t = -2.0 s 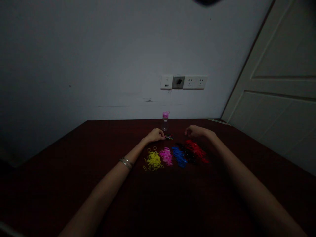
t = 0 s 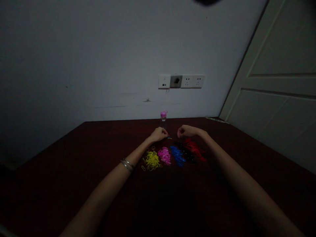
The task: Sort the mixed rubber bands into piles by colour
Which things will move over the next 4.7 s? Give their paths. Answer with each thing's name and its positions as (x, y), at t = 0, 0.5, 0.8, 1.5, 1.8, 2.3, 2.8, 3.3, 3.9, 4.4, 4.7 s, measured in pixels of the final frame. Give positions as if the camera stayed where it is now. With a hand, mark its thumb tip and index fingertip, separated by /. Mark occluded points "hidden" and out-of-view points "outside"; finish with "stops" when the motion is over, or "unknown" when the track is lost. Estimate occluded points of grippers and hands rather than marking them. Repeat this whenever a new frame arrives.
red rubber band: (179, 137) (184, 139) (187, 144) (188, 142) (190, 142) hidden hidden hidden hidden hidden hidden
left hand: (167, 136)/(168, 137) (160, 138)/(161, 137) (160, 138)/(161, 138) (160, 137)/(160, 137) (159, 138)/(160, 138) (160, 138)/(160, 136) (161, 138)/(161, 138) (173, 136)/(174, 136) (168, 127)/(169, 128) (153, 128)/(154, 128) (153, 129)/(154, 128)
right hand: (183, 137)/(180, 138) (188, 142)/(185, 142) (188, 147)/(189, 145) (191, 145)/(190, 143) (191, 145)/(190, 144) (188, 144)/(187, 142) (183, 136)/(180, 136) (191, 128)/(190, 128) (186, 131)/(184, 131) (173, 138)/(170, 136) (173, 139)/(169, 137)

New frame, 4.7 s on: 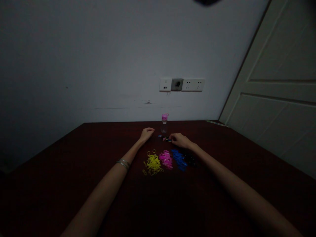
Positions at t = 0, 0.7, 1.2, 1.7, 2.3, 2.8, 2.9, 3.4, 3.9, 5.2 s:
blue rubber band: (160, 136) (160, 136) (161, 136) (159, 136) (172, 143) (170, 148) (171, 150) (171, 151) (172, 151) hidden
blue rubber band: (171, 140) (171, 140) (171, 140) (171, 140) (171, 139) (171, 138) (171, 138) (177, 144) (177, 143) (174, 146)
yellow rubber band: (170, 141) (153, 152) (154, 151) (154, 151) hidden hidden hidden hidden hidden hidden
left hand: (154, 131)/(155, 131) (159, 137)/(158, 136) (160, 136)/(159, 135) (158, 133)/(158, 134) (172, 143)/(172, 144) (169, 149)/(170, 149) (169, 151)/(171, 152) (169, 152)/(171, 153) (169, 151)/(171, 153) (164, 141)/(163, 143)
right hand: (174, 142)/(170, 140) (155, 153)/(150, 150) (175, 133)/(173, 133) (181, 134)/(178, 134) (177, 138)/(174, 137) (173, 140)/(169, 139) (173, 140)/(169, 139) (182, 143)/(176, 144) (182, 143)/(176, 143) (181, 144)/(174, 146)

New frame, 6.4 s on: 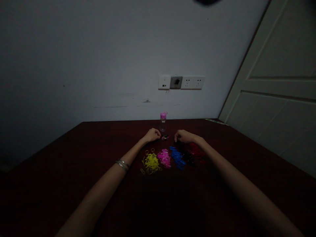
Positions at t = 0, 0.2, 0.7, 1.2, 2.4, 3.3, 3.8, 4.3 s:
yellow rubber band: hidden hidden hidden (167, 137) (175, 128) (150, 151) (147, 152) (147, 152)
left hand: (160, 138)/(161, 137) (162, 140)/(162, 138) (163, 138)/(163, 139) (165, 138)/(165, 138) (170, 142)/(171, 142) (159, 135)/(160, 135) (160, 140)/(161, 139) (162, 139)/(162, 140)
right hand: (181, 139)/(176, 143) (180, 138)/(175, 141) (177, 139)/(172, 141) (170, 138)/(168, 137) (177, 129)/(177, 130) (153, 153)/(150, 151) (170, 137)/(168, 137) (172, 137)/(169, 137)

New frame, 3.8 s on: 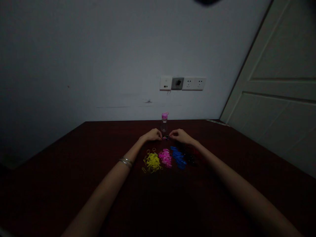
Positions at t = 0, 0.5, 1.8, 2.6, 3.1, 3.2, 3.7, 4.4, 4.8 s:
pink rubber band: (164, 138) (164, 138) (164, 144) stops
black rubber band: hidden hidden hidden (165, 137) (171, 138) (173, 138) (181, 140) hidden hidden
left hand: (161, 140)/(162, 139) (163, 139)/(163, 140) (167, 143)/(164, 143) (165, 138)/(159, 140) (172, 137)/(168, 139) (173, 138)/(170, 139) (181, 139)/(178, 140) (153, 130)/(152, 133) (152, 130)/(152, 133)
right hand: (171, 137)/(169, 137) (173, 138)/(170, 138) (170, 139)/(169, 139) (172, 138)/(171, 140) (182, 137)/(180, 139) (183, 138)/(180, 140) (184, 136)/(181, 137) (173, 135)/(171, 136) (169, 139)/(168, 136)

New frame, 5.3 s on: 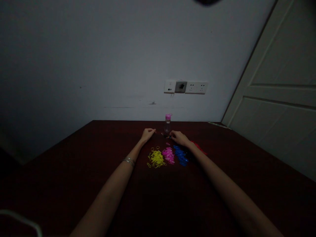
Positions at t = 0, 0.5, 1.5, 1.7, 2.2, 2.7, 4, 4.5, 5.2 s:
pink rubber band: (169, 138) (169, 138) (168, 138) (168, 138) (168, 138) (169, 137) (168, 140) (168, 141) (168, 144)
left hand: (156, 129)/(156, 133) (156, 130)/(157, 133) (162, 134)/(162, 134) (163, 134)/(162, 134) (166, 140)/(166, 140) (163, 133)/(161, 135) (160, 132)/(159, 135) (160, 133)/(161, 134) (169, 138)/(169, 140)
right hand: (173, 138)/(170, 136) (173, 139)/(169, 136) (176, 137)/(174, 137) (177, 136)/(174, 136) (177, 136)/(174, 137) (172, 136)/(169, 136) (169, 138)/(165, 136) (169, 139)/(165, 136) (168, 133)/(168, 128)

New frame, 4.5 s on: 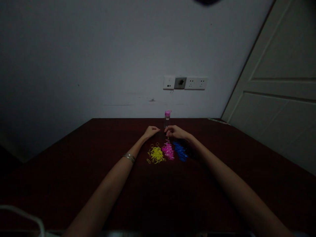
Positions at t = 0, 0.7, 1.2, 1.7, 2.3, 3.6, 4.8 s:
left hand: (160, 130)/(160, 131) (169, 134)/(169, 136) (157, 138)/(157, 139) (157, 140)/(155, 141) (159, 134)/(156, 136) (164, 134)/(163, 134) (164, 134)/(163, 133)
right hand: (168, 136)/(165, 133) (167, 129)/(167, 124) (169, 139)/(165, 135) (175, 133)/(174, 132) (172, 135)/(174, 136) (181, 136)/(178, 137) (181, 135)/(179, 136)

